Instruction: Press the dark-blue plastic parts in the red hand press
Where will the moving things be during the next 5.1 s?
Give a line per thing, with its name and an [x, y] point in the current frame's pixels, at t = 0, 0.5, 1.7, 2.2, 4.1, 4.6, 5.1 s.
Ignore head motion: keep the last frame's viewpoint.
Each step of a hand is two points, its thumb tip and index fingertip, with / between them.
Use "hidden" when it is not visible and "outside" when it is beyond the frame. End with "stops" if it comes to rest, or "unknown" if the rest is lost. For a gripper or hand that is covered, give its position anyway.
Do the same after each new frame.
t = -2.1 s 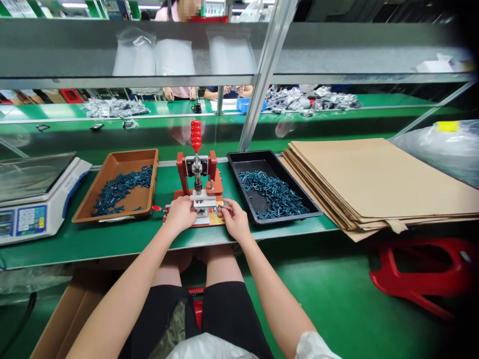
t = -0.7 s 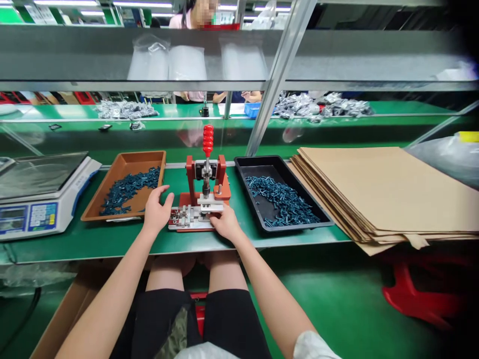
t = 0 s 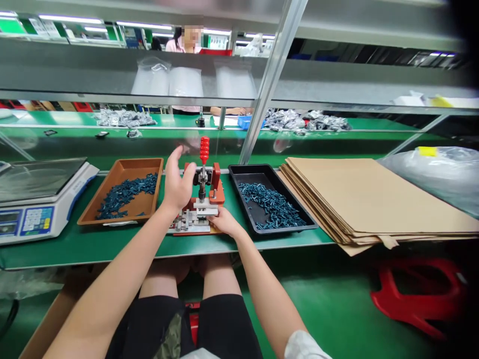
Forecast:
left hand: [193, 165]/[185, 150] [224, 187]/[230, 178] [168, 217]/[163, 209] [140, 298]/[151, 296] unknown

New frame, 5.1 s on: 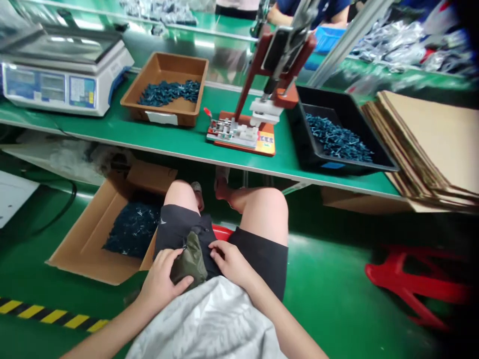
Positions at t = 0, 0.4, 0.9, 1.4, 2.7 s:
red plastic stool: [221, 234] [221, 234] [221, 234] [214, 241] [240, 294]
left hand: [187, 273]/[182, 251] [185, 272]/[180, 249] [191, 268]/[188, 245] [197, 263]/[193, 242] [196, 309]/[200, 286]
right hand: [212, 251]/[207, 248] [204, 252]/[198, 248] [217, 244]/[214, 236] [220, 238]/[225, 222] [233, 260]/[233, 250]

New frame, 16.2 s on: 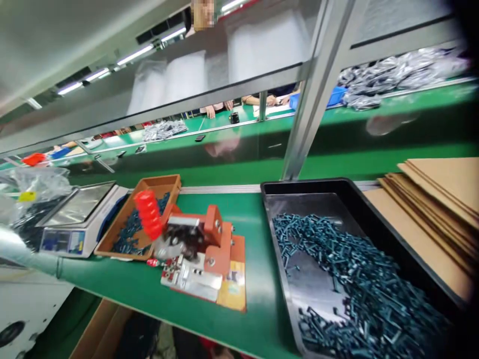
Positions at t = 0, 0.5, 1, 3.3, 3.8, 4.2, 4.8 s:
dark-blue plastic part: hidden hidden hidden hidden [131, 247] [178, 273] [196, 336]
dark-blue plastic pin: hidden hidden hidden [224, 304] [235, 283] [235, 285] hidden

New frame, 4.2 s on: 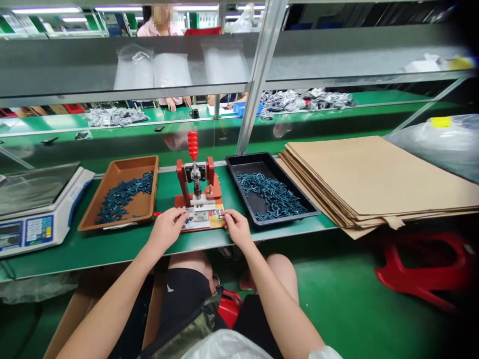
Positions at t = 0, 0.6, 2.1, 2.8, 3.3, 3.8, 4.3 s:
dark-blue plastic part: [186, 212] [208, 236] [200, 214] [199, 217] [197, 216] hidden hidden
left hand: [187, 214]/[188, 215] [210, 235]/[206, 238] [197, 213]/[198, 210] [199, 221]/[198, 219] [199, 220]/[198, 218] [187, 219]/[185, 207] [189, 204]/[179, 187]
right hand: [225, 215]/[221, 215] [209, 239]/[205, 234] [218, 216]/[215, 216] [205, 213]/[199, 213] [205, 214]/[199, 212] [205, 214]/[198, 209] [207, 212]/[201, 208]

